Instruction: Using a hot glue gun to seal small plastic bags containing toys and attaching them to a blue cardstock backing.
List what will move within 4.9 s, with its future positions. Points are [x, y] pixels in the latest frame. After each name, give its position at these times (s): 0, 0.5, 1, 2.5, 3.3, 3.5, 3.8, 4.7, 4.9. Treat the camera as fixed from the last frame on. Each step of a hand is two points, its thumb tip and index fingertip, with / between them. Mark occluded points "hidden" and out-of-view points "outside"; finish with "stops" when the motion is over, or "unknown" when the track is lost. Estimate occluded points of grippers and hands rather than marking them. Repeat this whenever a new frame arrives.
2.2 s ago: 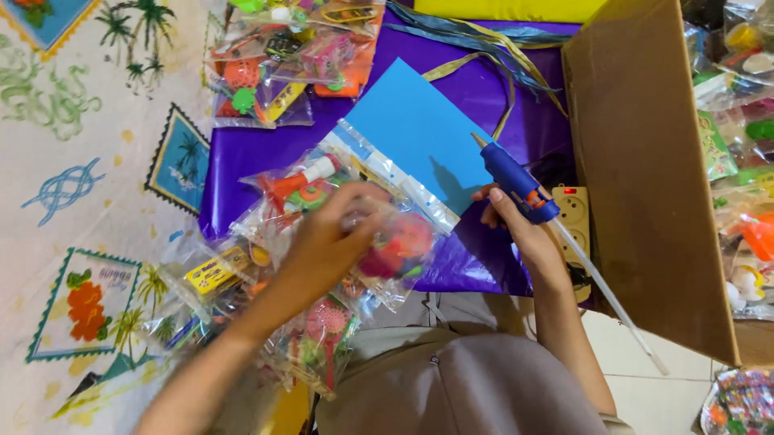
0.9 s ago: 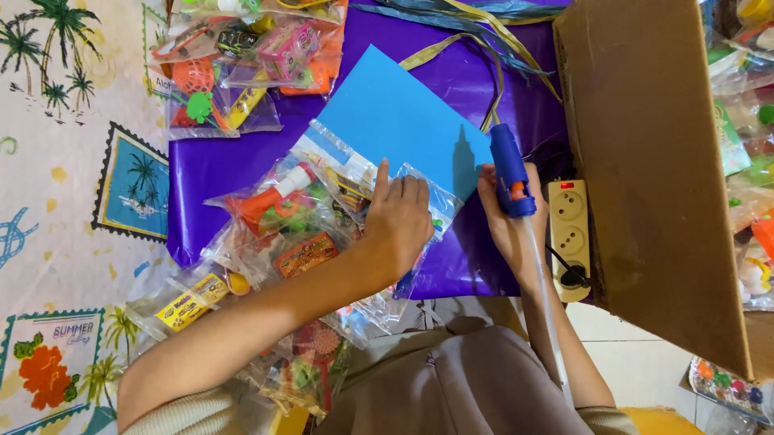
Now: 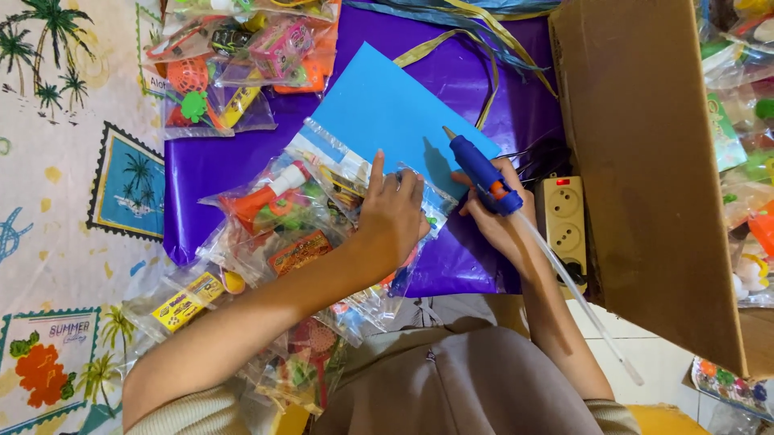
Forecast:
blue hot glue gun: [484, 173] [496, 165] [490, 171] [460, 182] [454, 181] stops
right hand: [473, 199]/[473, 182] [477, 184]/[477, 166] [461, 184]/[462, 194] [444, 201]/[456, 198] [443, 200]/[457, 199] [441, 198]/[457, 200] stops

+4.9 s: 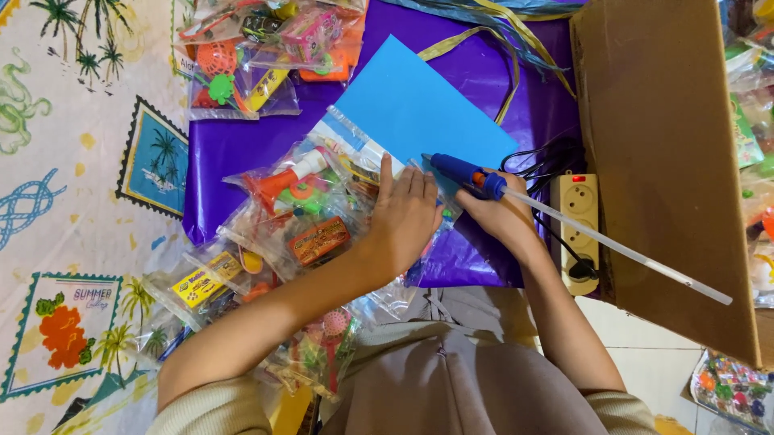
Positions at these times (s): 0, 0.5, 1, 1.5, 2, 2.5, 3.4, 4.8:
clear bag with pink and red toys: [424, 224] [423, 240] [422, 241] [421, 241] [421, 241] [422, 242] [421, 239] [424, 222]
left hand: [443, 204]/[429, 179] [445, 219]/[431, 195] [446, 217]/[431, 194] [447, 217]/[431, 194] [446, 218]/[431, 195] [446, 217]/[430, 194] [444, 216]/[425, 189] [441, 204]/[429, 169]
right hand: [457, 188]/[471, 200] [461, 193]/[472, 200] [463, 192]/[475, 202] [452, 190]/[473, 204] [452, 189]/[476, 204] [455, 190]/[480, 205] [446, 187]/[475, 186] [467, 189]/[465, 182]

